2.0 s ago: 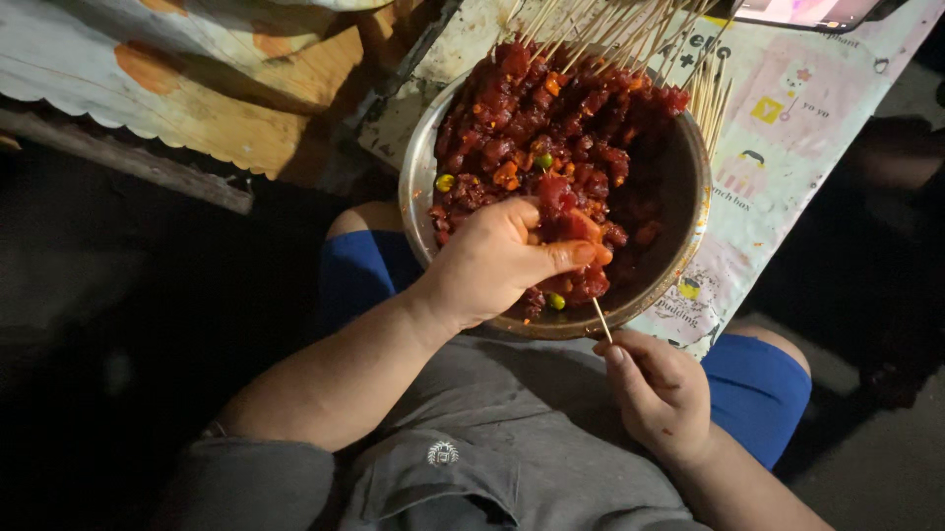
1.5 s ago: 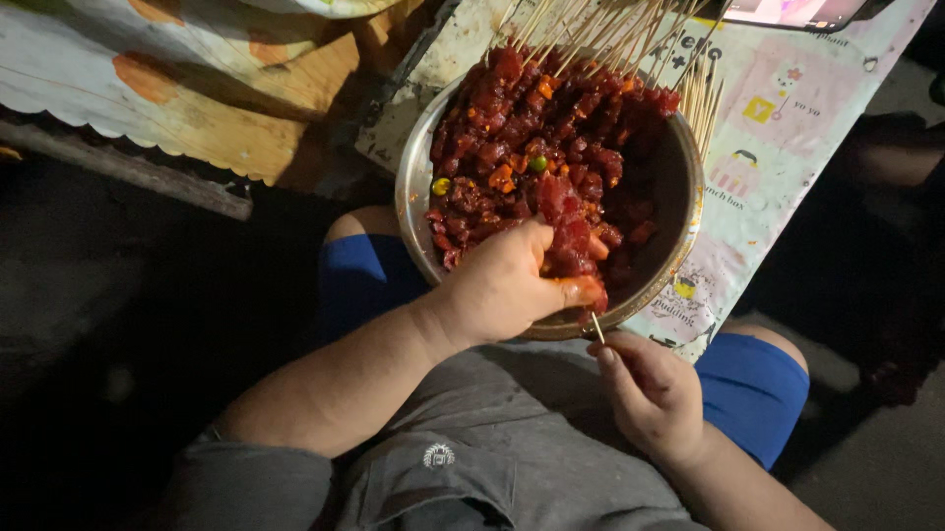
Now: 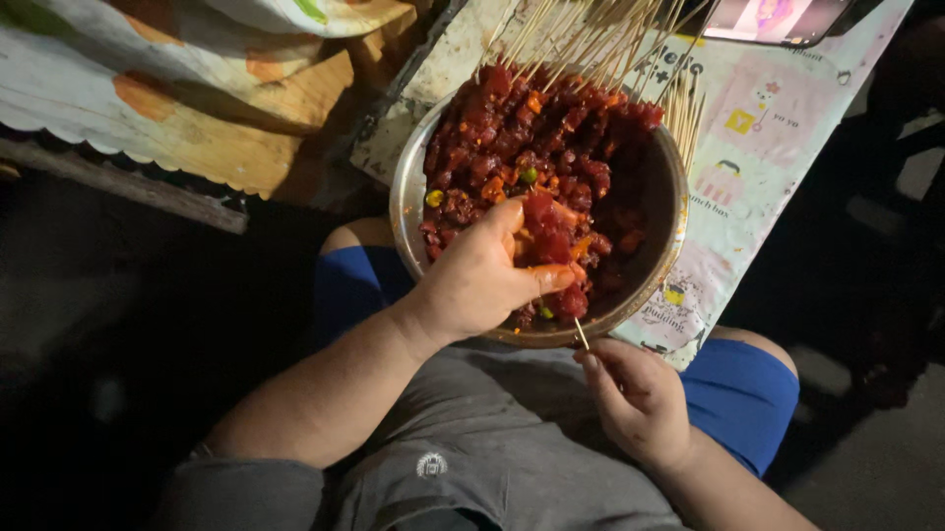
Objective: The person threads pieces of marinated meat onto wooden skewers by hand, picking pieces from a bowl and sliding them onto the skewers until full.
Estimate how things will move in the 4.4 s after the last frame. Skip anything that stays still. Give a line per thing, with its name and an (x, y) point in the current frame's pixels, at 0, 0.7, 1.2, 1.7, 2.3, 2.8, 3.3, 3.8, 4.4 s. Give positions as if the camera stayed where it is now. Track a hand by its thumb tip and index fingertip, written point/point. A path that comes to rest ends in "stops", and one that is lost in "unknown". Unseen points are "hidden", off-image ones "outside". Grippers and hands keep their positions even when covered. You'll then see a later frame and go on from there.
wooden skewer full of meat: (558, 263) (560, 251) (555, 248) (558, 248) (572, 253) (465, 106) (468, 101) (447, 109) (447, 109)
left hand: (572, 273)/(577, 218) (572, 255)/(576, 201) (567, 255)/(569, 197) (567, 253)/(572, 201) (539, 246)/(567, 221) (493, 156)/(474, 153) (502, 142)/(480, 114) (442, 197)/(431, 178) (464, 199)/(454, 176)
right hand: (591, 361)/(583, 357) (598, 358)/(586, 350) (595, 358)/(584, 345) (599, 358)/(589, 348) (611, 349)/(593, 350) (629, 337)/(602, 330) (741, 192)/(771, 155) (671, 202)/(694, 209) (694, 209)/(703, 217)

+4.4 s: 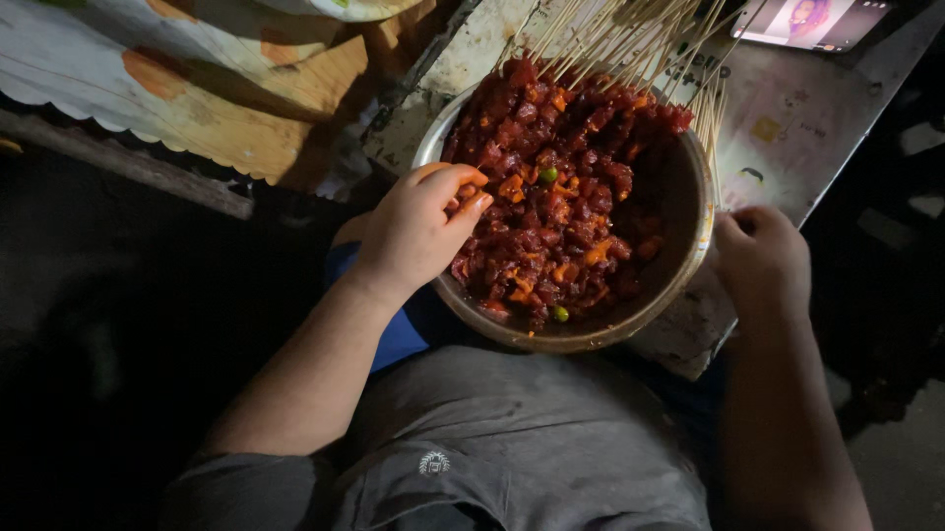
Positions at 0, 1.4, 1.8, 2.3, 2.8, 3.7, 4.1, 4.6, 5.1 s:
wooden skewer: (715, 177) (607, 278) (603, 280) (636, 266) (635, 280) (482, 264) (554, 248) (612, 261) (567, 276)
red marinated meat piece: hidden hidden hidden (557, 249) (489, 201) (508, 222) (508, 197) (523, 179) (524, 198)
left hand: (488, 198)/(480, 174) (557, 282)/(559, 275) (562, 294)/(570, 276) (567, 262)/(567, 252) (508, 202)/(506, 193) (506, 217)/(521, 198) (498, 206)/(506, 186) (511, 164)/(538, 168) (517, 172)/(539, 170)
right hand: (719, 218)/(727, 226) (635, 369)/(616, 356) (637, 369)/(616, 356) (653, 365)/(638, 343) (654, 381)/(638, 353) (544, 355)/(535, 343) (582, 347)/(570, 334) (624, 355)/(613, 338) (598, 368)/(587, 354)

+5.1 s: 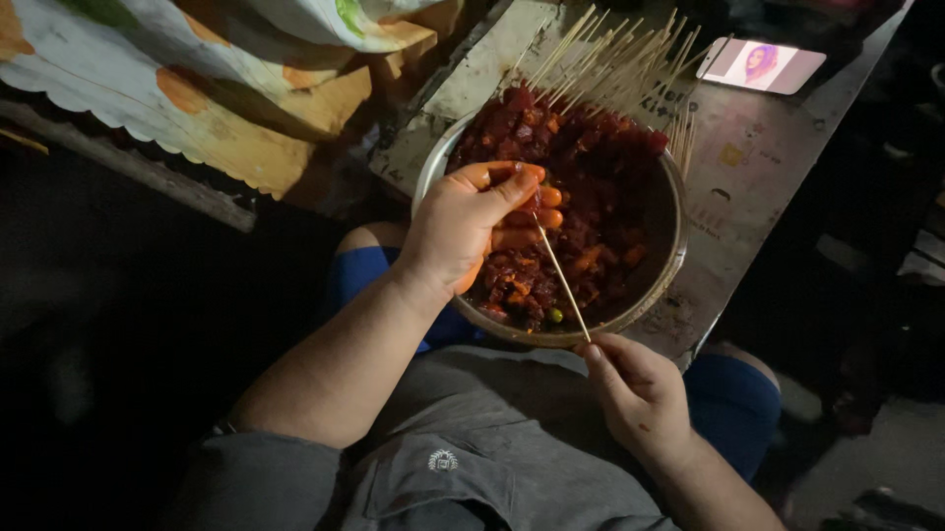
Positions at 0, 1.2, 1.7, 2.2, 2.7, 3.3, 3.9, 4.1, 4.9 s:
wooden skewer: (561, 274) (576, 287) (574, 281) (579, 286) (575, 283) (577, 284) (575, 267) (572, 265) (598, 260)
red marinated meat piece: (527, 198) (561, 227) (560, 230) (573, 241) (561, 235) (573, 244) (588, 275) (577, 262) (595, 260)
left hand: (522, 173)/(540, 175) (557, 209)/(578, 219) (556, 214)/(580, 225) (571, 226)/(594, 237) (548, 195)/(580, 213) (569, 220)/(598, 237) (595, 259)/(609, 259) (584, 245)/(592, 229) (545, 296)/(536, 290)
right hand: (591, 357)/(580, 346) (595, 357)/(589, 346) (599, 358)/(591, 346) (597, 358)/(587, 353) (597, 355)/(586, 350) (596, 356)/(586, 350) (597, 347)/(589, 341) (600, 349)/(590, 341) (618, 346)/(607, 338)

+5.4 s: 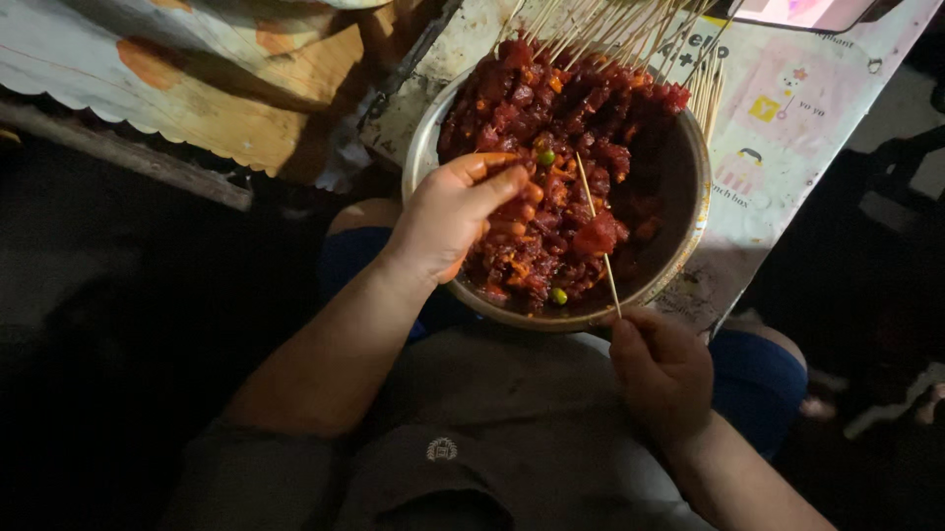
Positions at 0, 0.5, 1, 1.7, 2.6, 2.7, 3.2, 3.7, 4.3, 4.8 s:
wooden skewer: (600, 236) (595, 235) (578, 240) (568, 244) (571, 243) (569, 245) (568, 244) (574, 241) (580, 245) (583, 248)
red marinated meat piece: (595, 236) (592, 235) (575, 240) (566, 247) (569, 248) (569, 251) (567, 250) (572, 246) (578, 249) (581, 257)
dark red marinated meat piece: (517, 184) (521, 178) (539, 149) (538, 162) (544, 173) (539, 167) (537, 166) (546, 180) (559, 190) (572, 204)
left hand: (515, 171)/(528, 161) (528, 182)/(540, 159) (521, 130)/(542, 140) (530, 137)/(553, 136) (530, 147)/(560, 142) (524, 142)/(552, 134) (531, 140)/(545, 139) (536, 159)/(555, 162) (555, 175)/(565, 171) (562, 190)/(580, 192)
right hand: (622, 327)/(606, 318) (621, 326)/(610, 315) (609, 327)/(599, 321) (604, 327)/(602, 317) (603, 329)/(602, 317) (603, 333)/(600, 320) (601, 331)/(599, 316) (603, 326)/(605, 314) (605, 326)/(607, 316) (609, 332)/(603, 319)

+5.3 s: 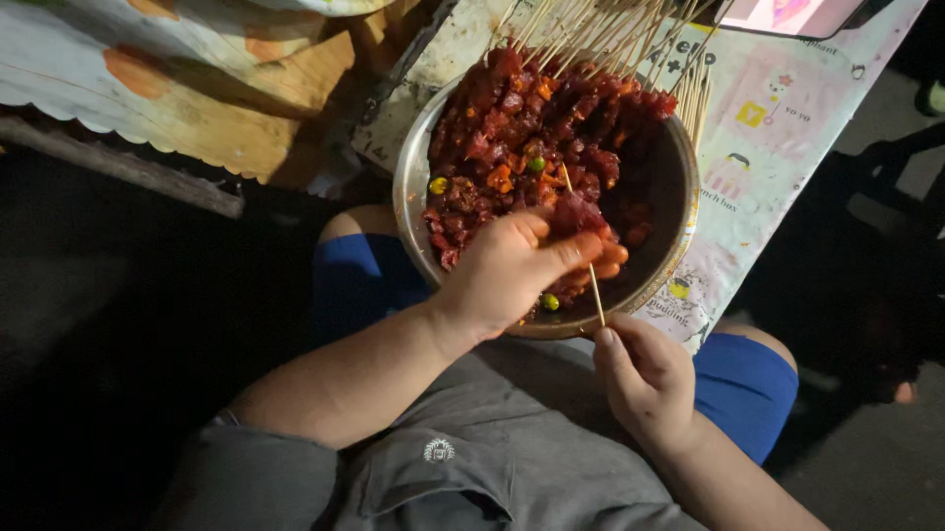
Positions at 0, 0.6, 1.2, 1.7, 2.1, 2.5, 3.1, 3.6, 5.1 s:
wooden skewer: (585, 246) (584, 244) (587, 238) (582, 246) (601, 229) (600, 230) (597, 233) (597, 237) (583, 241)
red marinated meat piece: (586, 254) (590, 254) (597, 278) (590, 289) (604, 268) (605, 271) (602, 274) (601, 275) (590, 277)
dark red marinated meat piece: (576, 217) (574, 210) (577, 197) (585, 255) (601, 234) (602, 236) (598, 239) (597, 241) (584, 244)
left hand: (590, 240)/(609, 239) (590, 239)/(618, 257) (611, 266)/(633, 275) (583, 232)/(609, 236) (537, 200)/(549, 165) (529, 215)/(528, 203) (531, 236)/(525, 226) (552, 249)/(538, 239) (517, 151)/(529, 141)
right hand: (604, 336)/(594, 328) (604, 340)/(601, 325) (600, 337)/(600, 324) (602, 340)/(597, 327) (619, 329)/(615, 318) (621, 329)/(615, 314) (618, 333)/(613, 318) (617, 335)/(611, 321) (610, 335)/(603, 322)

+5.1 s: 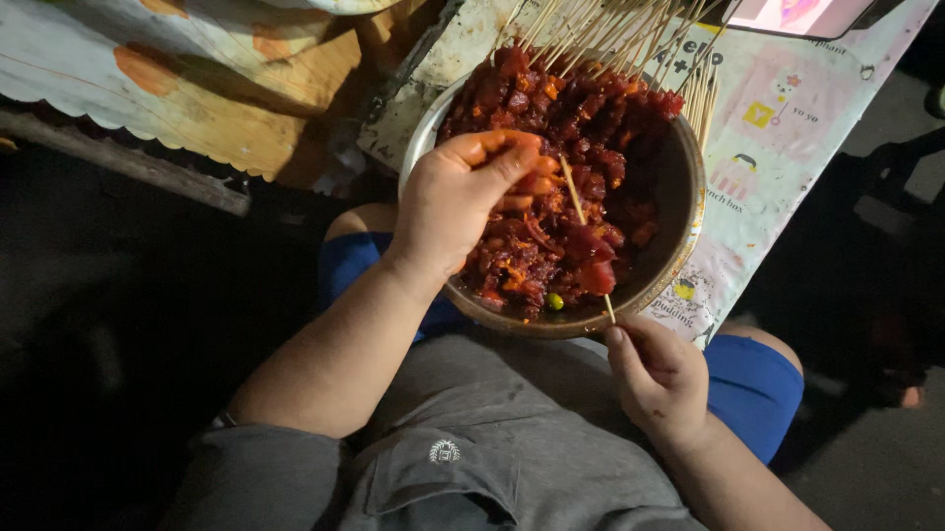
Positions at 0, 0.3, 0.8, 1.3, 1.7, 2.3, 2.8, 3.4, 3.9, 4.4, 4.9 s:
wooden skewer: (588, 240) (564, 248) (561, 251) (565, 251) (562, 255) (566, 257) (563, 266) (572, 252) (614, 233) (607, 236) (605, 238)
red marinated meat piece: (595, 277) (579, 286) (576, 289) (579, 288) (577, 295) (580, 295) (578, 303) (584, 291) (617, 272) (611, 275) (610, 277)
dark red marinated meat piece: (589, 243) (567, 255) (564, 260) (567, 259) (567, 267) (569, 269) (566, 276) (580, 267) (615, 242) (610, 245) (608, 246)
red marinated meat piece: (529, 162) (519, 160) (521, 172) (529, 177) (538, 199) (541, 205) (551, 235) (570, 240) (609, 210) (604, 213) (601, 214)
left hand: (523, 150)/(535, 140) (509, 143)/(524, 133) (518, 157)/(528, 148) (511, 153)/(520, 154) (533, 188)/(538, 188) (527, 184)/(539, 184) (547, 224)/(555, 215) (565, 250)/(579, 221) (499, 195)/(496, 184) (514, 232)/(517, 217) (529, 216)/(529, 202)
right hand: (614, 335)/(607, 322) (602, 339)/(600, 326) (601, 339)/(599, 325) (604, 339)/(599, 326) (602, 344)/(596, 330) (601, 341)/(596, 330) (596, 348)/(593, 337) (608, 344)/(602, 333) (630, 334)/(624, 323) (627, 335)/(619, 322) (626, 335)/(617, 322)

